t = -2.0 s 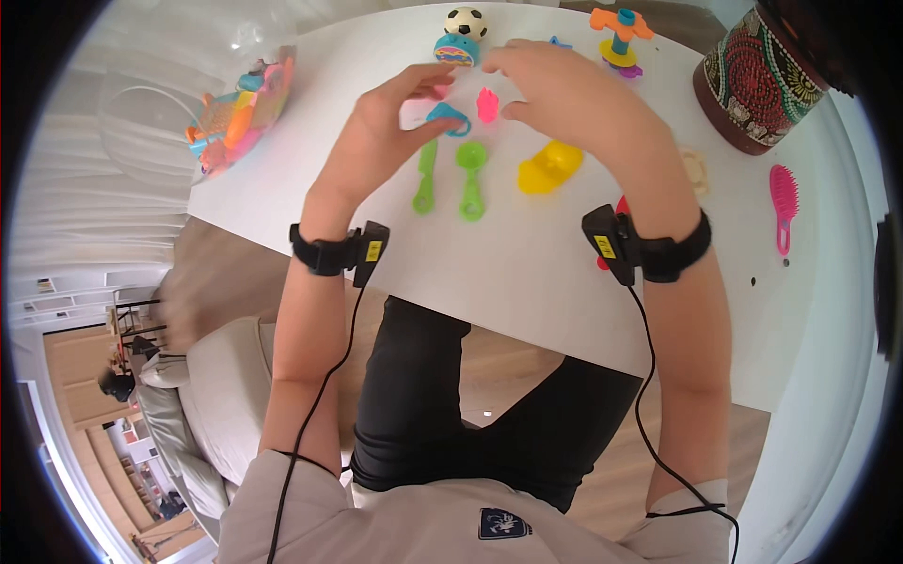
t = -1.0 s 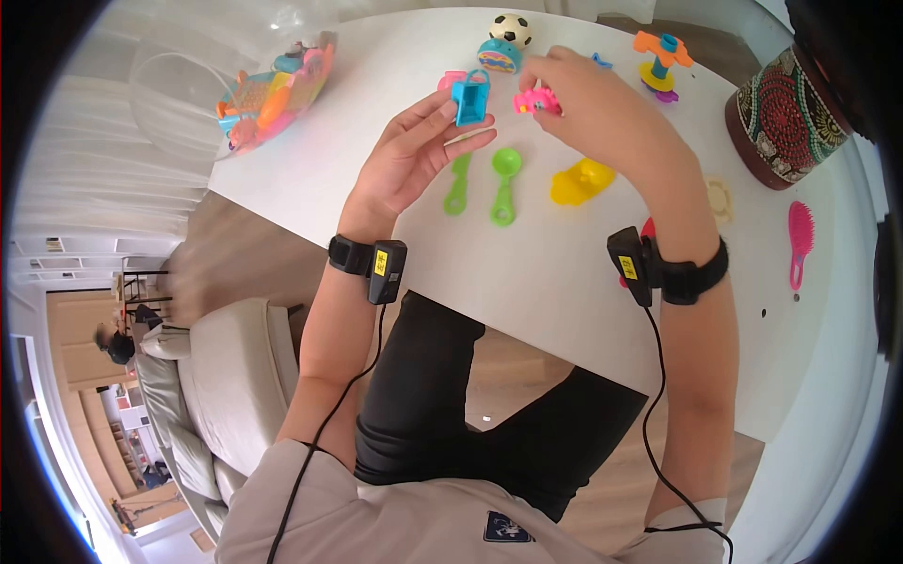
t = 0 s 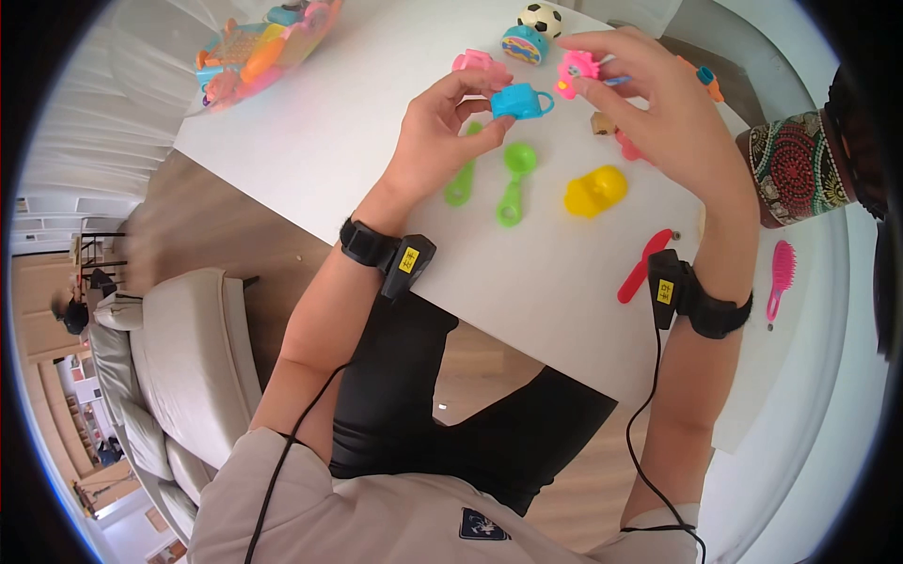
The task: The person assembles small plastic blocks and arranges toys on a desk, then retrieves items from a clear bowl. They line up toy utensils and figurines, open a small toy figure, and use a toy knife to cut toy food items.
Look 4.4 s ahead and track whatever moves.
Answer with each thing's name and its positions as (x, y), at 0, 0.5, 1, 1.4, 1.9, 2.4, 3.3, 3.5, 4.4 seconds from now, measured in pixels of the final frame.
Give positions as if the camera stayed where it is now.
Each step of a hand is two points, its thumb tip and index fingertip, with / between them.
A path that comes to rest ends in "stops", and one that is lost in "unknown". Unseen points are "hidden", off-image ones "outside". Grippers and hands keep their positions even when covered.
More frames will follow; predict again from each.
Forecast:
pink pony figurine: (576, 73) (560, 89) (569, 78) (558, 87) (549, 84) (544, 88) (535, 69) (533, 69) (525, 66)
left hand: (502, 123)/(510, 80) (500, 125)/(511, 84) (501, 119)/(511, 78) (503, 119)/(514, 77) (492, 99)/(521, 72) (491, 96)/(515, 64) (508, 115)/(514, 70) (507, 114)/(516, 71) (503, 107)/(510, 69)
right hand: (580, 86)/(569, 52) (536, 96)/(537, 83) (554, 105)/(553, 68) (553, 112)/(544, 69) (565, 105)/(535, 59) (562, 112)/(526, 63) (550, 81)/(538, 47) (552, 80)/(537, 44) (674, 101)/(670, 68)

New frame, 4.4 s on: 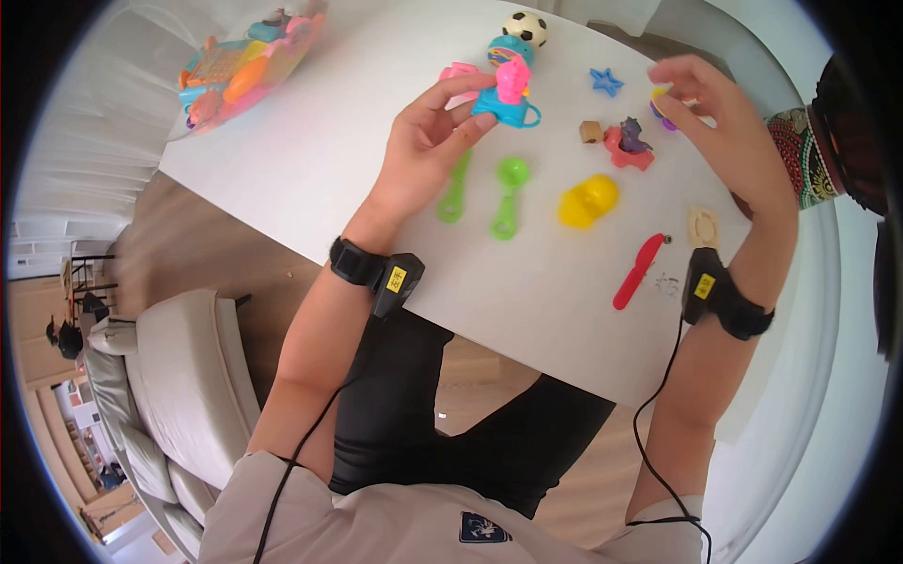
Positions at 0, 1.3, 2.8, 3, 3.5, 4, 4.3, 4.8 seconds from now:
blue toy cart: (504, 109) (563, 80) (578, 67) (590, 93) (609, 128) (593, 119) (584, 99) (568, 96)
pink pony figurine: (512, 79) (571, 47) (520, 61) (506, 93) (582, 106) (563, 98) (551, 80) (543, 81)
coral toy airplane with purple figurine: (629, 145) (679, 147) (723, 139) (687, 147) (651, 163) (658, 164) (652, 175) (652, 175)
left hand: (492, 121)/(497, 81) (548, 85)/(553, 50) (559, 73)/(565, 43) (576, 101)/(580, 73) (592, 131)/(598, 103) (576, 119)/(578, 94) (564, 100)/(564, 78) (551, 93)/(544, 69)
right hand: (660, 106)/(655, 73) (680, 175)/(688, 149) (719, 169)/(729, 152) (690, 175)/(697, 154) (659, 184)/(669, 160) (664, 180)/(677, 137) (665, 176)/(675, 140) (596, 130)/(606, 121)

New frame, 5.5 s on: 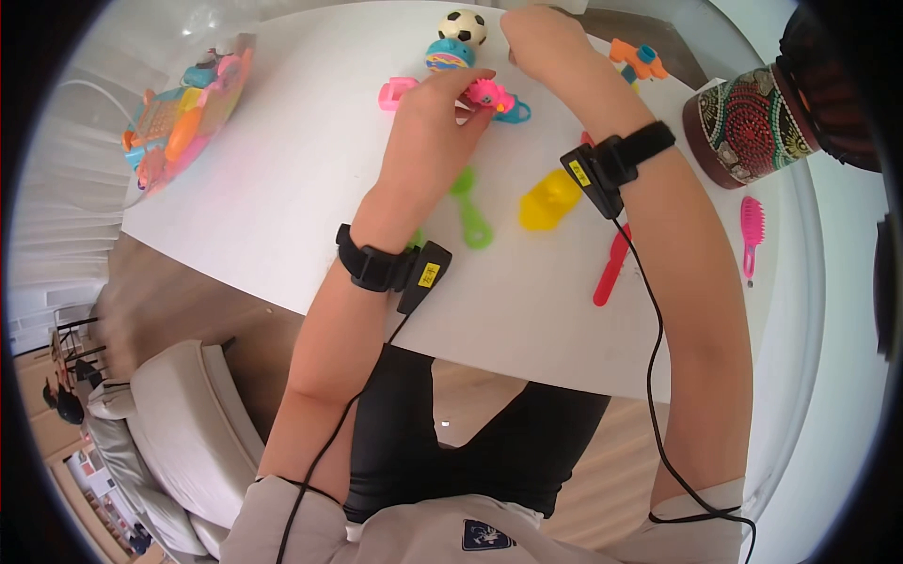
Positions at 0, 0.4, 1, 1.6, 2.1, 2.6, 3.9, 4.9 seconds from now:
blue toy cart: (508, 111) (504, 116) (509, 115) (505, 111) (506, 112) (507, 111) (517, 120) (521, 126)
pink pony figurine: (488, 94) (492, 88) (510, 85) (503, 88) (508, 89) (509, 89) (522, 99) (526, 106)
coral toy airplane with purple figurine: (607, 161) (607, 161) (607, 161) (607, 161) (607, 161) (607, 161) (578, 129) (573, 127)
left hand: (492, 108)/(491, 76) (491, 105)/(496, 71) (502, 103)/(508, 72) (506, 116)/(503, 59) (501, 107)/(510, 72) (500, 112)/(508, 65) (504, 128)/(501, 66) (510, 136)/(509, 80)
right hand: (518, 52)/(525, 42) (495, 97)/(506, 79) (527, 89)/(521, 75) (524, 93)/(525, 89) (526, 113)/(515, 80) (533, 117)/(529, 72) (594, 154)/(593, 125) (594, 150)/(591, 123)

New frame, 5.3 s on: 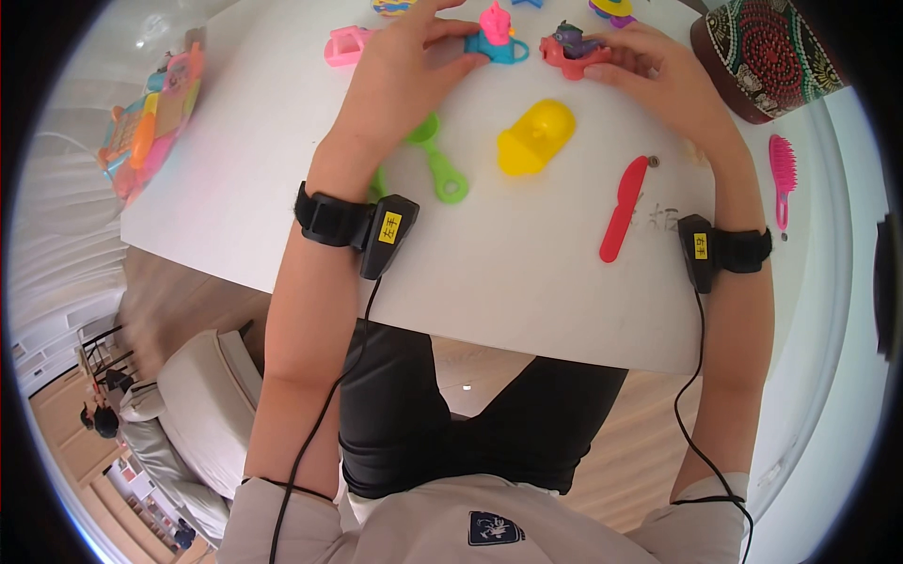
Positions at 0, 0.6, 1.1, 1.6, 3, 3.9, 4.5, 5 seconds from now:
left hand: (474, 61)/(464, 3) (475, 61)/outside (479, 55)/outside stops

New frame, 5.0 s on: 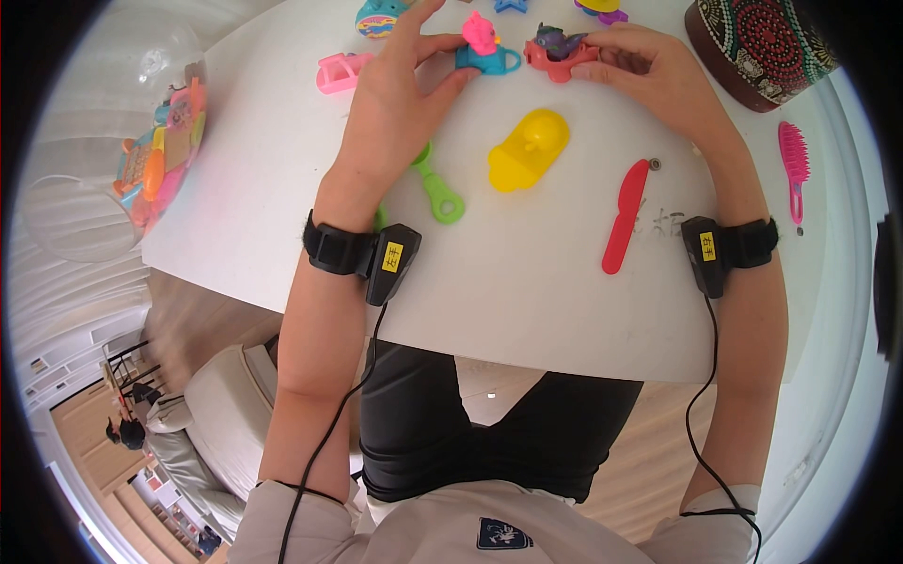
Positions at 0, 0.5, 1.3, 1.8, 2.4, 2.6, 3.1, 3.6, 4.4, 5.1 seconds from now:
pink pony figurine: (480, 34) (471, 34) (511, 95) (482, 17) (472, 22) (474, 24) (479, 35) (479, 32) (467, 36) (460, 39)
left hand: (466, 79)/outside (463, 79)/(442, 1) (496, 99)/(506, 60) (473, 48)/(469, 12) (468, 42)/(460, 8) (480, 50)/(470, 10) (488, 72)/(476, 14) (498, 50)/outside (491, 51)/(481, 21) (484, 52)/(477, 25)

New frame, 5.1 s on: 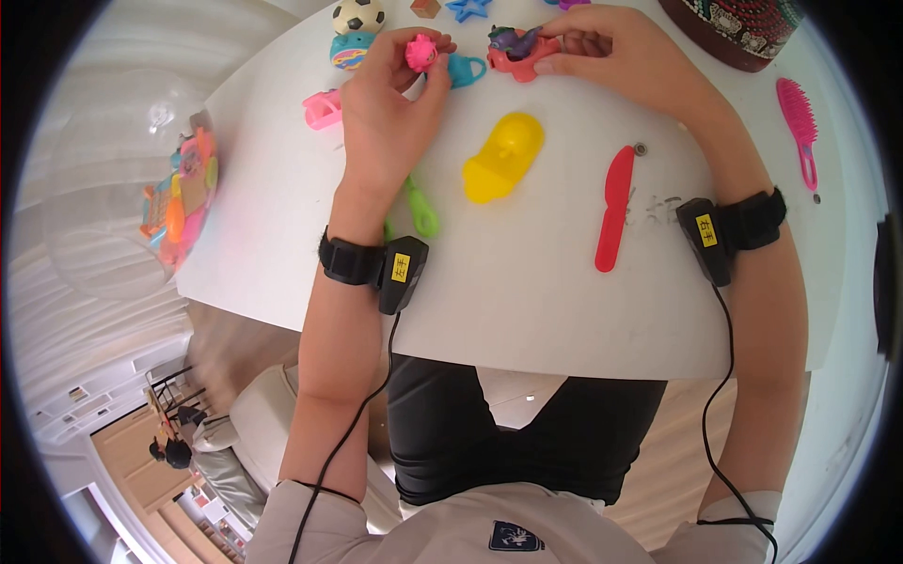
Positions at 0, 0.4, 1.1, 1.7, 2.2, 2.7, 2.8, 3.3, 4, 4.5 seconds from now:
pink pony figurine: (420, 54) (425, 52) (422, 50) (433, 61) stops
left hand: (446, 61)/(434, 37) (455, 66)/(434, 35) (449, 62)/(433, 25) (465, 72)/(431, 34) (461, 79)/(443, 34) (463, 75)/(440, 34) (463, 75)/(438, 32) (471, 83)/(441, 26) stops
right hand: (551, 71)/(550, 51) (553, 71)/(548, 52) (554, 74)/(542, 56) (554, 73)/(545, 54) (556, 75)/(551, 52) (558, 76)/(553, 53) (557, 76)/(553, 53) (556, 73)/(548, 45) (557, 68)/(541, 38) (554, 56)/(532, 37)

